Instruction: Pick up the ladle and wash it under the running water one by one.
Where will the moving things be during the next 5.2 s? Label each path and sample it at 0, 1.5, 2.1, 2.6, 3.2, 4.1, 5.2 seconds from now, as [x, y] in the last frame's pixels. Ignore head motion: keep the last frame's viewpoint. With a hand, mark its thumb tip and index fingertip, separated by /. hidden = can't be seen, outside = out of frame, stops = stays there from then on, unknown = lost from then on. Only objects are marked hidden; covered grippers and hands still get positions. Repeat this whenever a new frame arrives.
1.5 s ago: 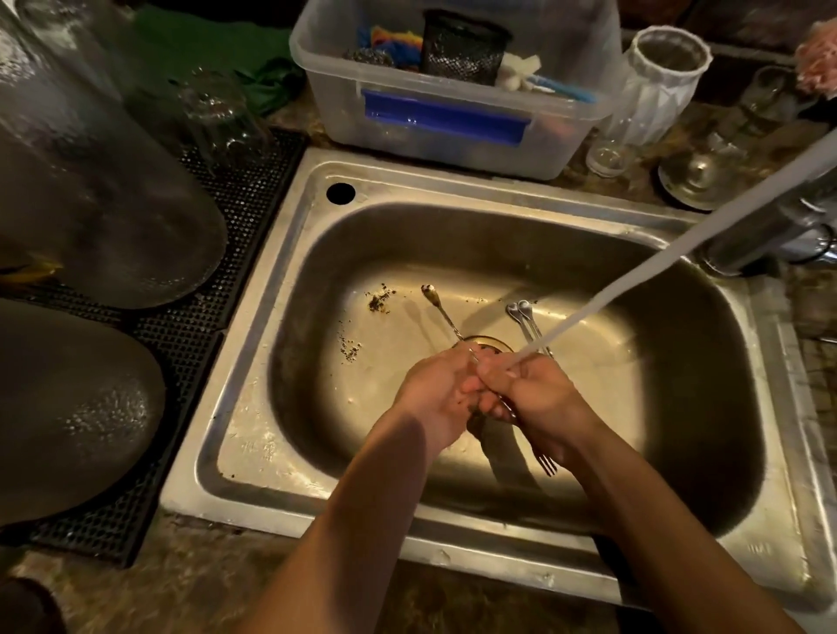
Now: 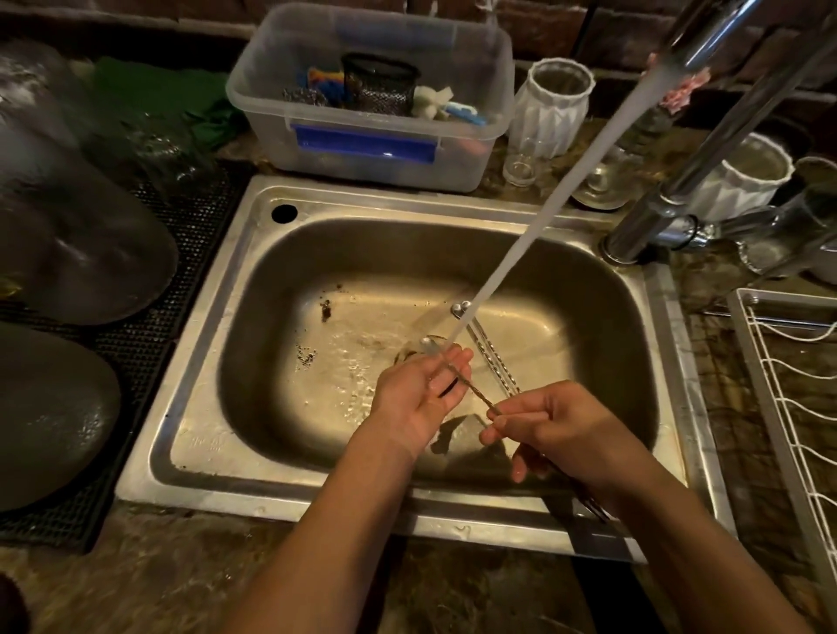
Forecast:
twisted metal bar spoon: [504, 417] [523, 415] [454, 363] [430, 325] [402, 291] [414, 316] [506, 383]
left hand: [451, 360]/[458, 353] [456, 339]/[465, 337] [458, 345]/[463, 336] [441, 303]/[439, 298] [409, 288]/[410, 271] [421, 316]/[420, 289] [465, 341]/[474, 331]
right hand: [497, 422]/[487, 433] [542, 427]/[527, 435] [478, 386]/[461, 391] [487, 303]/[435, 339] [484, 287]/[422, 314] [447, 342]/[436, 344] [553, 425]/[539, 419]

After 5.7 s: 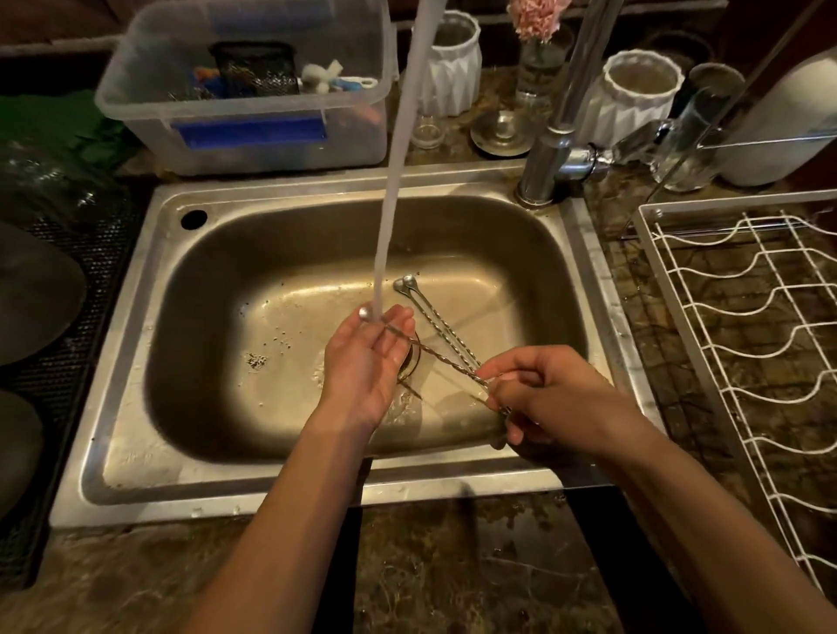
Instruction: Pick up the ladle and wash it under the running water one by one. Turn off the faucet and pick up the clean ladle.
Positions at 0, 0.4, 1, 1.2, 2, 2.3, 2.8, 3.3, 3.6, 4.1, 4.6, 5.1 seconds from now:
twisted metal bar spoon: [442, 358] [411, 354] [411, 359] [418, 349] [443, 339] stops
chrome faucet lever: [641, 140] [641, 140] [641, 140] [641, 140] [641, 140] [641, 140] [641, 140] [619, 152] [621, 150] [629, 146] stops
left hand: [387, 320]/[382, 302] [384, 312]/[386, 299] [385, 322]/[395, 314] [378, 329]/[398, 328] [371, 347]/[382, 346] [387, 335]/[388, 323] [367, 388]/[363, 339] [372, 431]/[362, 383] [374, 434]/[364, 393] [368, 430]/[360, 396] [359, 453]/[355, 425] [358, 437]/[351, 394]
right hand: [491, 385]/[477, 382] [416, 363]/[421, 367] [402, 344]/[401, 358] [417, 342]/[407, 350] [446, 321]/[454, 320] [460, 280]/[471, 293] [563, 167]/[574, 191] [583, 148]/[619, 150] [569, 171]/[633, 164] [511, 284]/[505, 266] [445, 339]/[458, 338] [449, 335]/[456, 346]

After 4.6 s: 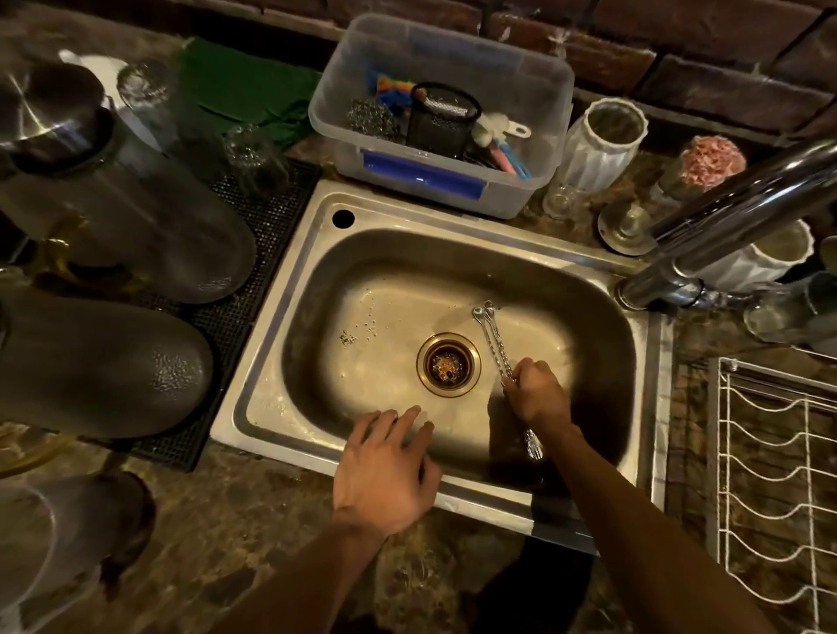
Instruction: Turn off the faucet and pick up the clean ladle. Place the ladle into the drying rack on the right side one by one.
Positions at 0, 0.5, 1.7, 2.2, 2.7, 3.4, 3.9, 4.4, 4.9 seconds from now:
twisted metal bar spoon: [506, 379] [506, 380] [498, 371] [492, 385] [476, 370] [622, 407] outside outside outside
left hand: [428, 462]/[425, 434] [433, 452]/[431, 413] [496, 367]/[509, 374] [472, 340]/[480, 337] [465, 297]/[475, 295] [640, 246]/[682, 245] unknown
right hand: [506, 377]/[515, 379] [510, 376]/[512, 386] [499, 380]/[501, 382] [492, 398]/[488, 390] [476, 388]/[469, 383] [679, 511]/[660, 502] unknown

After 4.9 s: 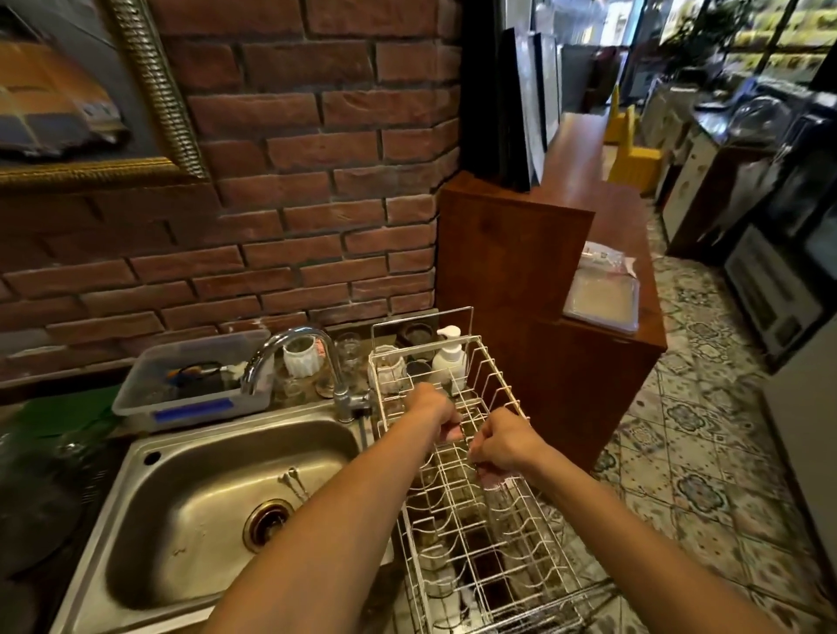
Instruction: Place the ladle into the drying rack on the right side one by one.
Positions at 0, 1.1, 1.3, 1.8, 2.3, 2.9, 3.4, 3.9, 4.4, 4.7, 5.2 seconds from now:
twisted metal bar spoon: [299, 494] [299, 494] [299, 494] [299, 494] [299, 494] [305, 507] [303, 517] [270, 508] [239, 472] [247, 433] [400, 412]
left hand: [463, 419]/[454, 412] [436, 381]/[429, 381] [379, 375]/[381, 377] [251, 496]/[252, 495] [292, 533]/[291, 530] [306, 517]/[306, 512] [297, 515]/[302, 511] [253, 495]/[252, 484] [211, 428]/[214, 424] [217, 387]/[223, 382] [378, 369]/[374, 361]
right hand: [473, 456]/[476, 459] [465, 426]/[470, 432] [422, 397]/[420, 411] [300, 491]/[305, 492] [320, 519]/[320, 528] [314, 518]/[322, 521] [302, 523]/[310, 521] [268, 520]/[274, 518] [224, 479]/[232, 475] [225, 439]/[230, 434] [391, 419]/[391, 413]

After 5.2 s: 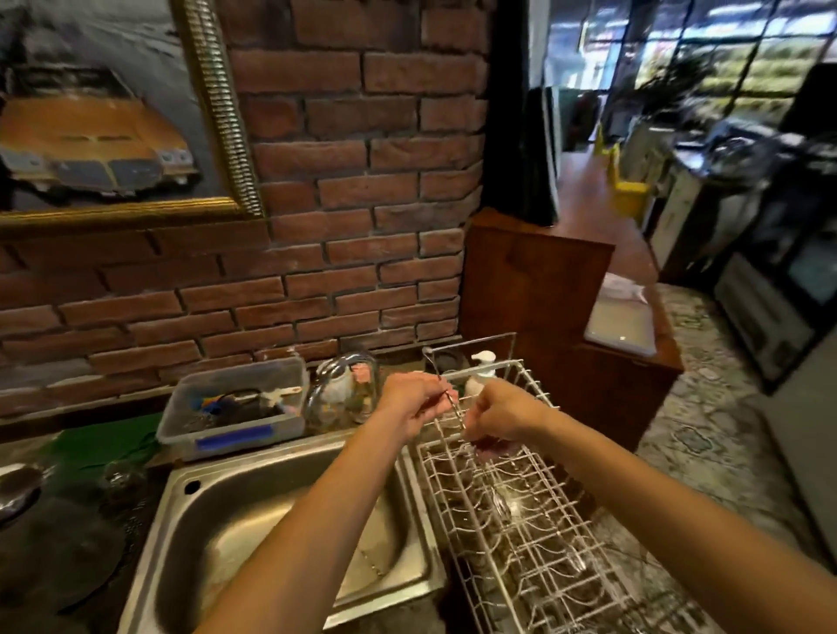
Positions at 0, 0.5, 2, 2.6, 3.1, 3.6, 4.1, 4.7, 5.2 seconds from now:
twisted metal bar spoon: [468, 431] [544, 472] [518, 472] stops
twisted metal bar spoon: [350, 535] [350, 535] [350, 535] [350, 535] [350, 535] [349, 539] [337, 544] [310, 531] [293, 492]
left hand: [447, 391]/[444, 384] [532, 427]/[528, 418] [455, 387]/[460, 386] [300, 511]/[306, 502] [308, 554]/[313, 551] [320, 557]/[321, 550] [338, 536]/[339, 531] [297, 514]/[296, 509] [276, 465]/[277, 462]
right hand: [467, 437]/[467, 431] [550, 462]/[549, 460] [512, 433]/[515, 429] [351, 492]/[347, 499] [354, 550]/[353, 557] [356, 549]/[349, 554] [332, 549]/[339, 550] [310, 534]/[310, 535] [289, 500]/[288, 500]

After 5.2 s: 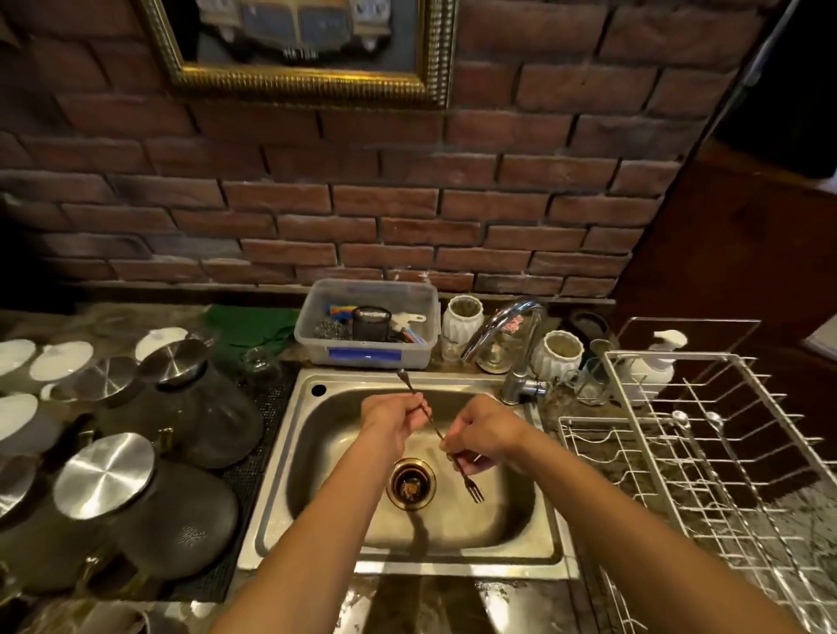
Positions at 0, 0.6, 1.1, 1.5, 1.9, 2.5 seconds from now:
twisted metal bar spoon: [441, 437] [567, 440] [731, 483] [743, 499] [730, 500] [719, 514]
left hand: [427, 403]/[426, 399] [539, 383]/[540, 380] [713, 422]/[695, 412] [716, 446]/[707, 434] [700, 428]/[702, 427] [700, 439]/[683, 433]
right hand: [446, 448]/[448, 449] [570, 449]/[577, 438] [745, 489]/[754, 484] [759, 523]/[763, 519] [742, 522]/[745, 511] [730, 538]/[717, 512]

